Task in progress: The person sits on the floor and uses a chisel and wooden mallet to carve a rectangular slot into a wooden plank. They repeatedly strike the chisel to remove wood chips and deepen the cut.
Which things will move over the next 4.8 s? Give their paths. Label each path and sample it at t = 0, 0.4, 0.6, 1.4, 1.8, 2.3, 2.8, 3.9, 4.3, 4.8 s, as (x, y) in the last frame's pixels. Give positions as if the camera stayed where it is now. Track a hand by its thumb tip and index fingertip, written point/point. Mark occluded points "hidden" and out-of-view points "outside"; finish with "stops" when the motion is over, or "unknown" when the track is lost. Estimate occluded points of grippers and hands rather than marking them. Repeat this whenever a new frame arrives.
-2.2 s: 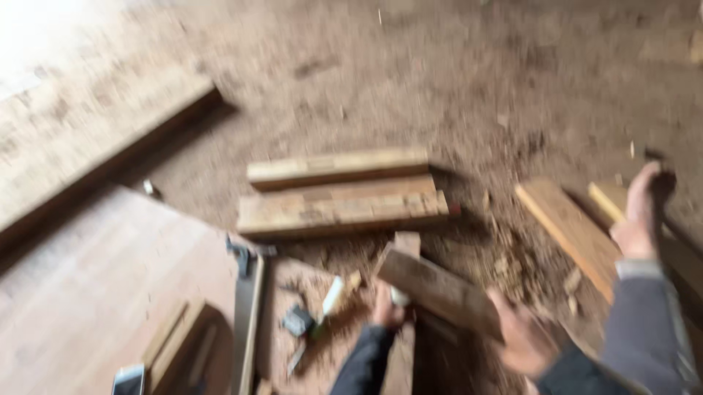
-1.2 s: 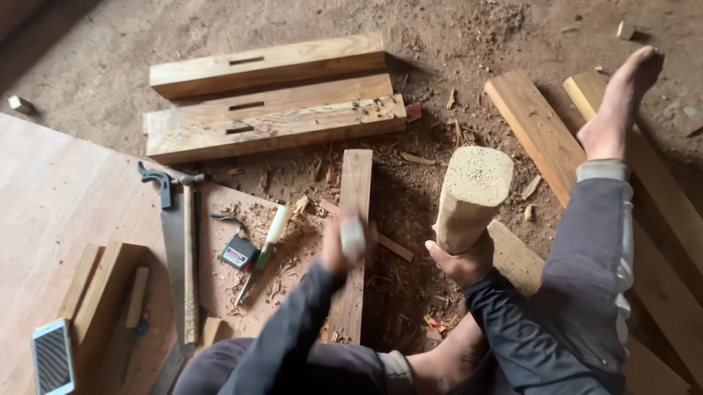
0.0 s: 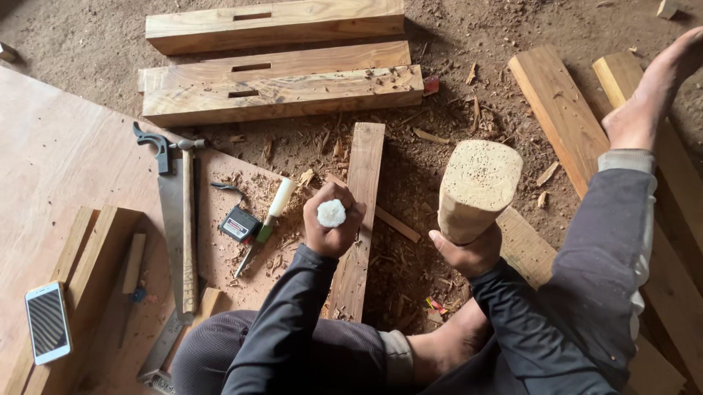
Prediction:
wooden club mallet: (475, 197) (466, 198) (415, 199) (403, 201) (430, 202) (447, 197) (455, 189) (445, 189) (611, 143) (665, 172)
wide chisel with battered white handle: (333, 216) (352, 220) (353, 217) (354, 212) (362, 170) (348, 261) (364, 167) (328, 225) (345, 222) (353, 227)
left hand: (355, 207)/(344, 213) (369, 215)/(358, 219) (373, 215)/(368, 216) (370, 213)/(366, 199) (375, 171)/(380, 161) (345, 241)/(351, 254) (386, 154)/(376, 162) (353, 211)/(342, 222) (368, 218)/(357, 224) (373, 221)/(360, 226)
right hand: (435, 236)/(453, 210) (438, 243)/(457, 207) (449, 253)/(457, 203) (451, 263)/(454, 216) (444, 244)/(464, 207) (435, 225)/(461, 196) (435, 224)/(461, 197) (430, 227)/(456, 195) (464, 249)/(478, 215) (477, 264)/(493, 221)

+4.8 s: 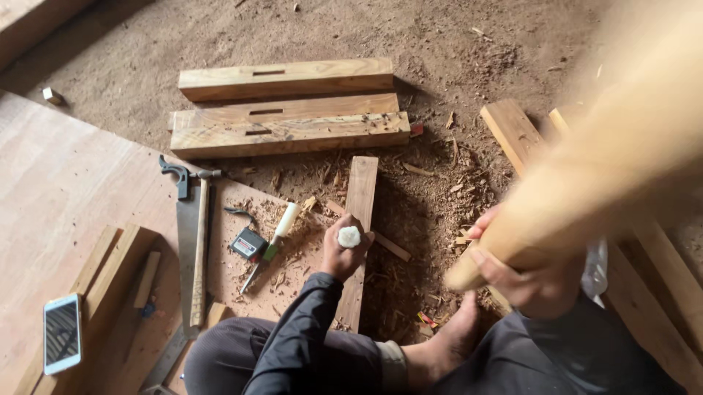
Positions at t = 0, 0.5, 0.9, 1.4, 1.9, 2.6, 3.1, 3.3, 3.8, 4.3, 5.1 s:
wooden club mallet: (588, 170) (592, 174) (422, 205) (424, 199) (555, 238) (588, 264) (617, 250) (625, 254) (614, 254) (607, 254) (491, 175)
wide chisel with battered white handle: (349, 238) (349, 236) (352, 230) (364, 165) (314, 204) (306, 236) stops
narrow chisel with white handle and green band: (272, 246) (272, 246) (272, 246) (272, 246) (272, 246) (265, 234) (292, 188) (303, 203) (322, 204) (314, 200) (342, 203)
left hand: (368, 234)/(356, 237) (371, 238)/(361, 237) (366, 237)/(366, 233) (369, 168)/(374, 168) (338, 201)/(326, 193) (298, 206)/(294, 200) (306, 190)/(300, 178) (316, 189)/(307, 189) (347, 195)/(345, 190) (337, 187)/(332, 192) (366, 199)/(357, 203)
right hand: (456, 253)/(467, 215) (442, 270)/(444, 228) (441, 268)/(450, 220) (469, 210)/(495, 185) (480, 225)/(504, 201) (518, 244)/(562, 230) (526, 234)/(559, 222) (523, 237)/(555, 224) (516, 237)/(552, 224) (494, 239)/(534, 221) (420, 261)/(436, 230)

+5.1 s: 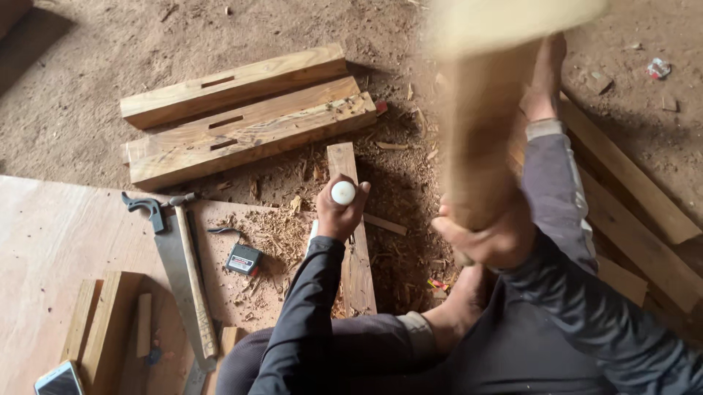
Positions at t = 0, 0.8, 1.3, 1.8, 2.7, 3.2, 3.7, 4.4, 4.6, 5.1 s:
wooden club mallet: (483, 126) (421, 149) (409, 161) (507, 189) (509, 164) (510, 158) (511, 157) (403, 218) (505, 120) (437, 154)
narrow chisel with white handle and green band: (344, 195) (333, 201) (344, 194) (356, 141) (316, 191) (318, 189) (341, 188) (351, 224) (351, 218) (339, 211)
left hand: (363, 187)/(354, 193) (361, 189)/(352, 195) (363, 198)/(354, 196) (356, 152)/(356, 157) (296, 199)/(294, 194) (308, 197)/(303, 203) (339, 196)/(332, 202) (368, 209)/(361, 208) (369, 208)/(358, 216) (367, 210)/(356, 216)
right hand: (441, 222)/(446, 191) (455, 230)/(460, 206) (444, 238)/(454, 194) (444, 219)/(451, 203) (445, 203)/(450, 189) (446, 201)/(456, 181) (444, 201)/(450, 188) (452, 253)/(443, 202) (469, 233)/(478, 174) (470, 238)/(473, 185)

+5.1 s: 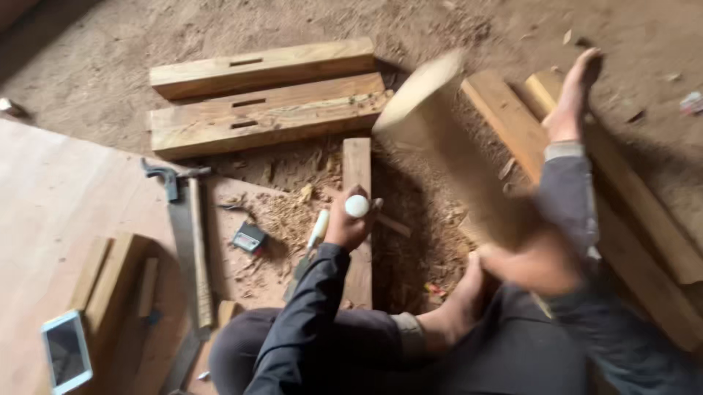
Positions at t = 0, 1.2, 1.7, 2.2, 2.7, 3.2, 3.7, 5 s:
wooden club mallet: (461, 165) (483, 189) (467, 184) (461, 207) (472, 207) (461, 217) (481, 210) (435, 239)
narrow chisel with white handle and green band: (356, 207) hidden (366, 266) (353, 214) (330, 218) (314, 261) (314, 206) (366, 231)
left hand: (381, 210)/(369, 214) (393, 151)/(384, 159) (369, 280)/(366, 268) (361, 214)/(359, 211) (360, 201)/(351, 203) (352, 235)/(347, 238) (329, 189)/(317, 185) (386, 224)/(383, 212)
right hand: (483, 254)/(494, 202) (451, 237)/(459, 215) (444, 229)/(451, 212) (434, 252)/(441, 235) (439, 244)/(445, 227) (434, 252)/(439, 226) (439, 247)/(446, 224) (476, 276)/(478, 227)

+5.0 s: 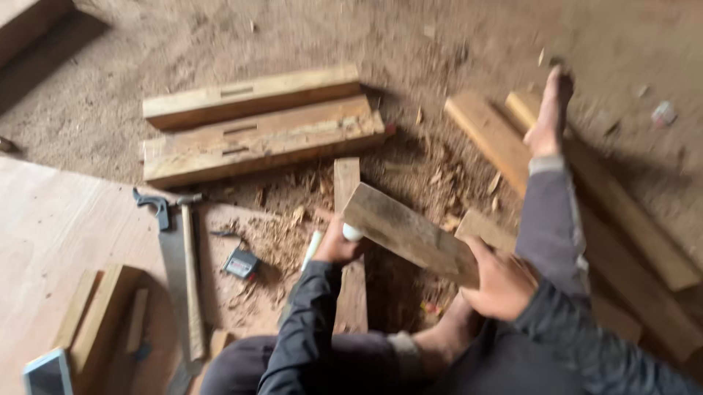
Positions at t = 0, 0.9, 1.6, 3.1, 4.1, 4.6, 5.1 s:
wooden club mallet: (417, 238) (398, 241) (487, 203) (500, 186) (497, 196) (387, 233) (389, 239)
narrow chisel with white handle and green band: (351, 233) (346, 241) hidden (354, 261) (321, 231) (338, 251) (324, 233)
left hand: (370, 226)/(367, 213) (369, 244)/(366, 228) (368, 163)/(364, 171) (367, 264)/(363, 245) (347, 218)/(334, 227) (357, 239)/(352, 234) (361, 227)/(352, 213)
right hand: (458, 273)/(459, 225) (448, 286)/(446, 240) (434, 227)/(441, 214) (438, 228)/(447, 203) (430, 232)/(446, 200) (447, 264)/(422, 212) (431, 277)/(427, 226)

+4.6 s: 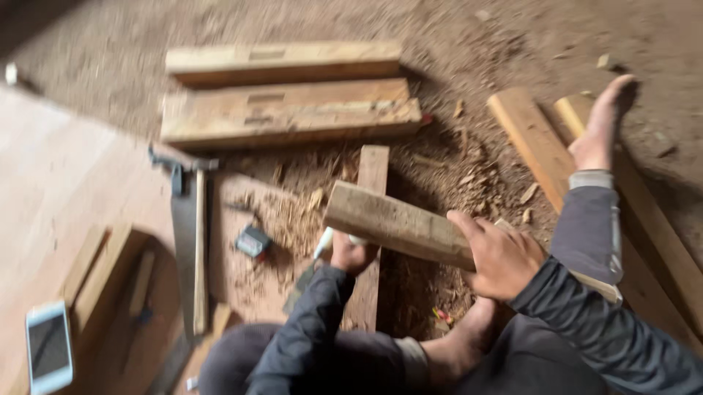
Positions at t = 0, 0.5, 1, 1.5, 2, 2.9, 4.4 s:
wooden club mallet: (417, 230) (418, 238) (523, 274) (525, 269) (531, 267) (453, 188) (517, 215)
narrow chisel with white handle and green band: (357, 239) (347, 220) (335, 197) (322, 197) (334, 194) (360, 200) (377, 152)
left hand: (379, 230)/(374, 223) (381, 216)/(374, 200) (359, 183)/(345, 180) (331, 168)/(327, 177) (351, 174)/(343, 184) (386, 198)/(373, 200) (389, 155)/(383, 156)
right hand: (477, 273)/(460, 215) (457, 284)/(463, 231) (441, 268)/(466, 243) (446, 269)/(469, 245) (447, 268)/(471, 243) (437, 273)/(472, 234) (448, 247)/(460, 228)

